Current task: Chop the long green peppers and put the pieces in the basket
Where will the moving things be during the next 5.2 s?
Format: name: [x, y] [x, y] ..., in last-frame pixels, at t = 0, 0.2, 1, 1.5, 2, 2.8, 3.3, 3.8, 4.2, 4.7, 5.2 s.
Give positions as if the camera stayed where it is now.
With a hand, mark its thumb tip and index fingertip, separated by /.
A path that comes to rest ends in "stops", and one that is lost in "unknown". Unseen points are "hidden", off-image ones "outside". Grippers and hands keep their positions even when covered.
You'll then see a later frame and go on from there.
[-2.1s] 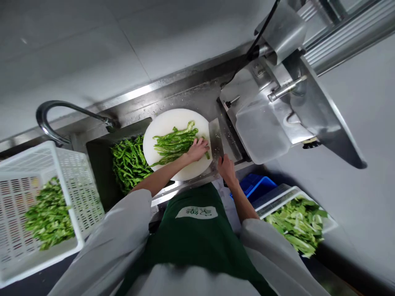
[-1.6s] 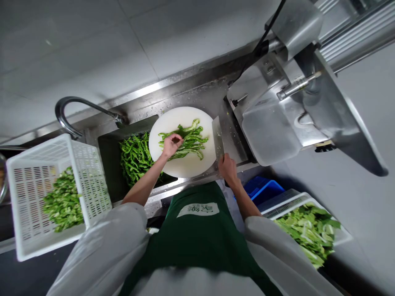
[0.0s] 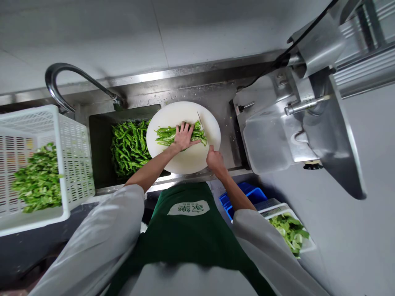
steel cleaver: [204, 132] [208, 131] [198, 128] [204, 127] [209, 133] [193, 132] [189, 128] [184, 131] [185, 136] [178, 134] [180, 132]
bunch of cut green peppers: [181, 135] [181, 136] [179, 139] [177, 142] stops
left hand: [201, 140]/[194, 124] [199, 139]/[193, 125] [196, 140]/[190, 128] [194, 145]/[184, 130] [190, 148]/[191, 141] [190, 149]/[176, 131] [189, 149]/[175, 132] [185, 152]/[175, 135] [184, 157]/[168, 137] [184, 155]/[169, 137] [181, 154]/[165, 138]
right hand: [213, 153]/[211, 148] [214, 150]/[214, 148] [206, 148]/[206, 143] [209, 145]/[210, 145] [213, 152]/[214, 153] [203, 153]/[204, 152] [199, 145]/[200, 144] [195, 148]/[196, 148] [198, 151]/[200, 151] [190, 148]/[192, 147] [193, 147]/[195, 146]

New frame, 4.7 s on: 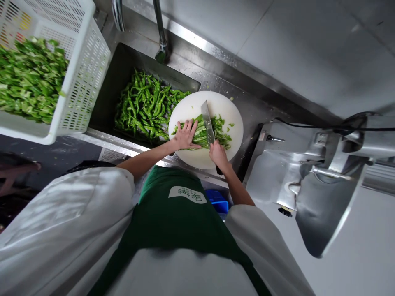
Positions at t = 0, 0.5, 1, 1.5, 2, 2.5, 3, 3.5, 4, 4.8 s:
steel cleaver: [208, 125] [213, 125] [201, 122] [200, 131] [195, 134] [194, 128] [188, 130] [180, 128] [183, 129] [240, 132]
left hand: [200, 146]/[197, 121] [198, 144]/[193, 121] [197, 145]/[194, 122] [192, 145]/[188, 124] [191, 149]/[183, 126] [189, 145]/[179, 126] [185, 143]/[178, 128] [183, 140]/[178, 129] [180, 139]/[175, 127] [204, 126]/[200, 111]
right hand: [212, 145]/[212, 144] [216, 146]/[216, 146] [209, 142]/[209, 141] [207, 151]/[207, 151] [203, 152]/[204, 152] [199, 149]/[201, 150] [195, 148]/[196, 149] [189, 147]/[191, 147] [190, 150]/[192, 150] [241, 151]/[242, 148]

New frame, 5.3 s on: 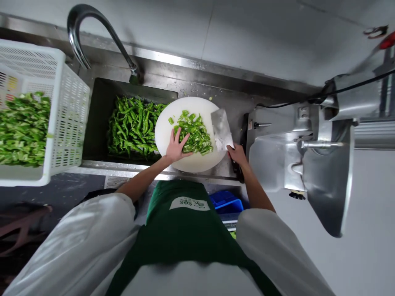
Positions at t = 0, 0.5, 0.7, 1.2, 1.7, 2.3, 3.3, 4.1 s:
steel cleaver: [222, 132] [211, 144] [211, 146] [211, 146] [22, 141] [181, 143] [216, 151] [200, 131]
bunch of cut green peppers: [194, 134] [196, 131] [196, 132] [200, 139] outside hidden hidden hidden
small heap of chopped green pepper: hidden hidden hidden hidden [172, 129] [172, 129] [195, 127] [197, 133]
left hand: [194, 155]/[189, 135] [212, 154]/[206, 140] [213, 156]/[209, 144] [208, 163]/[208, 149] [27, 139]/[13, 127] [90, 150]/[100, 144] [187, 139]/[202, 122] [200, 139]/[205, 127]
right hand: [225, 147]/[227, 152] [205, 160]/[208, 165] [204, 162]/[206, 167] [195, 168]/[198, 173] [37, 161]/[49, 162] [175, 168]/[179, 169] [209, 162]/[210, 169] [187, 147]/[187, 153]

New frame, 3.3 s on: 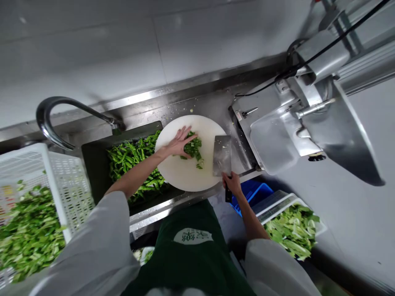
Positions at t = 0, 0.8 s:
steel cleaver: [222, 158] [199, 149]
left hand: [190, 161]/[196, 139] [203, 157]/[201, 144]
right hand: [221, 172]/[225, 178] [195, 170]/[198, 175]

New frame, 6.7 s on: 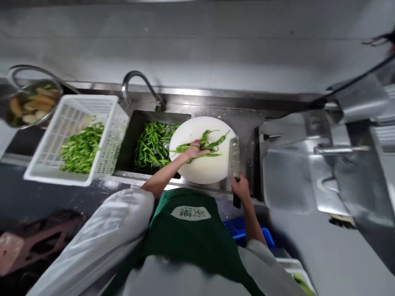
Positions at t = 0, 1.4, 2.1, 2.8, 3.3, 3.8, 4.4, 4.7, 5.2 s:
long green pepper: hidden [189, 137] [198, 136] [198, 131] [191, 126] [197, 128] [202, 136] [200, 135] [202, 154]
wavy long green pepper: [203, 137] [211, 142] stops
long thin green pepper: [211, 146] [210, 153] [215, 152] [222, 152] stops
left hand: [211, 149]/[207, 144] [186, 146]/[184, 143] [214, 157]/[219, 151] [194, 137]/[195, 135] [186, 125]/[186, 124] [191, 131]/[188, 133] [204, 162]/[207, 161] [191, 138]/[192, 133] [208, 165]/[208, 159]

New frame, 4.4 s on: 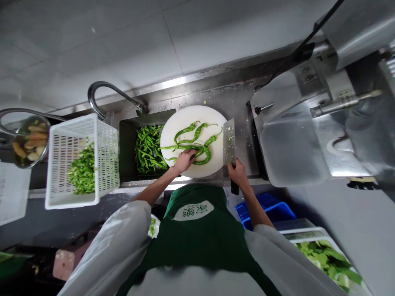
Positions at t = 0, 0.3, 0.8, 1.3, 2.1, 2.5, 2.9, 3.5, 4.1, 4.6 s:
steel cleaver: [230, 145] [230, 145] [229, 144] [233, 145] [228, 152] [228, 151] [228, 150] [217, 158] [214, 152] [213, 140]
long green pepper: [185, 131] [184, 130] [190, 149] [187, 154] [192, 154] [189, 159] [192, 156] [191, 155] [190, 157] [194, 159]
long thin green pepper: [202, 146] [202, 146] [202, 146] [202, 146] [202, 146] [186, 152] [191, 151] stops
left hand: [195, 157]/[197, 155] [175, 136]/[175, 130] [198, 159]/[197, 153] [205, 164]/[212, 159] [192, 155]/[191, 149] [179, 163]/[181, 157] [193, 159]/[194, 153] [200, 156]/[201, 149] [199, 151]/[199, 146] [193, 144]/[194, 138]
right hand: [229, 164]/[229, 162] [228, 163]/[229, 163] [229, 163]/[228, 162] [239, 164]/[239, 167] [237, 172]/[238, 174] [237, 172]/[237, 174] [238, 171]/[238, 174] [232, 181]/[232, 183] [226, 167]/[227, 170] [222, 160]/[223, 163]

